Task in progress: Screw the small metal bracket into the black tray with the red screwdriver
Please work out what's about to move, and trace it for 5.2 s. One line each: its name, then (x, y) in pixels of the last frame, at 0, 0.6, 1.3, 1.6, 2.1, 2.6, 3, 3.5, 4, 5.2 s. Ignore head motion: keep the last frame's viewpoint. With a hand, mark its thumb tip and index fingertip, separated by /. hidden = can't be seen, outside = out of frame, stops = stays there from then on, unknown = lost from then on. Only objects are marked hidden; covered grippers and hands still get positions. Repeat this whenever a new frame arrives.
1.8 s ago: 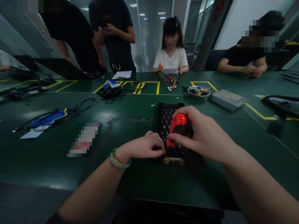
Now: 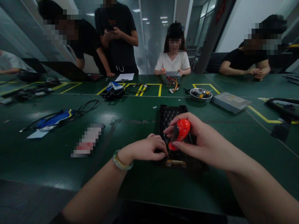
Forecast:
red and black screwdriver: (179, 133) (178, 133) (180, 133) (178, 132) (180, 131) (179, 130) (182, 129) (192, 121) (192, 121) (195, 115)
left hand: (166, 156)/(167, 158) (166, 157)/(167, 157) (166, 157)/(167, 159) (166, 156)/(167, 157) (166, 156)/(166, 159) (166, 156)/(169, 158) (166, 157)/(169, 159) (166, 156)/(170, 158) (167, 156)/(170, 156) (186, 156)/(187, 156)
right hand: (176, 144)/(173, 125) (172, 146)/(170, 120) (177, 145)/(169, 119) (173, 145)/(169, 123) (177, 141)/(170, 113) (177, 141)/(170, 113) (179, 139)/(173, 110) (186, 131)/(185, 102) (186, 130)/(184, 101) (191, 121)/(192, 111)

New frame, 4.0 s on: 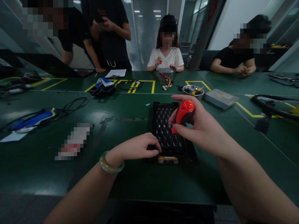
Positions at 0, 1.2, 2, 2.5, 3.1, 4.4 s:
red and black screwdriver: (181, 117) (186, 111) (185, 112) (185, 113) (183, 113) (198, 104)
left hand: (158, 153)/(162, 153) (177, 151)/(179, 151) (182, 153)/(184, 154) (183, 153)/(182, 154) (179, 154)/(178, 155) (177, 152)/(180, 153)
right hand: (176, 126)/(174, 97) (182, 117)/(183, 107) (182, 118)/(182, 107) (181, 119)/(181, 108) (180, 120)/(181, 109) (190, 110)/(191, 97)

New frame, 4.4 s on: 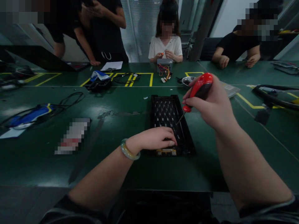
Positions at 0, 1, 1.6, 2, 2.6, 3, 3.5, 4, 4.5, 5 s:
red and black screwdriver: (196, 94) (199, 124) (200, 123) (201, 123) (195, 121) (193, 121) (196, 120) (199, 118) (198, 118) (193, 122)
right hand: (187, 101)/(189, 86) (191, 133)/(204, 111) (191, 132)/(203, 111) (192, 133)/(205, 111) (191, 131)/(195, 99) (196, 127)/(196, 106) (192, 128)/(194, 99) (193, 126)/(197, 106) (192, 126)/(198, 97) (189, 136)/(195, 99)

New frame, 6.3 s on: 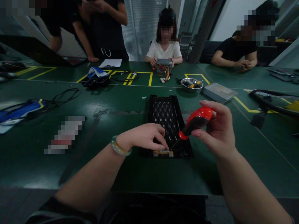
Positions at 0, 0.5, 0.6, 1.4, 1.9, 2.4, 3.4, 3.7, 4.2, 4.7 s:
red and black screwdriver: (193, 123) (194, 123) (194, 123) (201, 112) (196, 111) (199, 111) (202, 111) stops
left hand: (165, 148)/(169, 150) (166, 149)/(171, 151) (166, 149)/(171, 151) (160, 125)/(161, 124) (161, 124)/(161, 122) (159, 123)/(158, 124) (160, 122)/(164, 121) (159, 120)/(161, 117) (157, 117)/(158, 114) (166, 130)/(168, 128)
right hand: (190, 135)/(205, 104) (190, 136)/(207, 105) (190, 136)/(207, 105) (195, 116)/(216, 94) (189, 115)/(197, 100) (193, 113)/(197, 110) (194, 113)/(200, 110) stops

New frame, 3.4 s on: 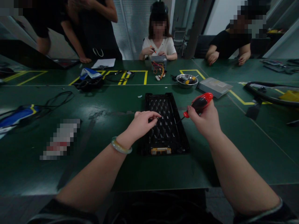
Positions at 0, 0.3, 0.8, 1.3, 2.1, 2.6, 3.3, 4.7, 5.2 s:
left hand: (156, 120)/(160, 118) (155, 118)/(157, 115) (152, 115)/(154, 112) (162, 127)/(165, 125) (174, 150)/(178, 147) (171, 148)/(178, 146) (173, 148)/(175, 147) (171, 147)/(175, 146) (172, 150)/(175, 149)

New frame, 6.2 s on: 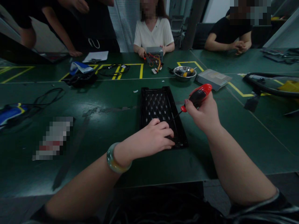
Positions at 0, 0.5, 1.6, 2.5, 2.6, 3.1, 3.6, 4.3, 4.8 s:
left hand: (172, 148)/(174, 145) (172, 147)/(173, 146) (172, 148)/(173, 146) (170, 138)/(172, 138) (168, 137)/(170, 136) (173, 136)/(169, 136) (177, 133)/(173, 135) (152, 116)/(151, 116) (155, 121)/(156, 121)

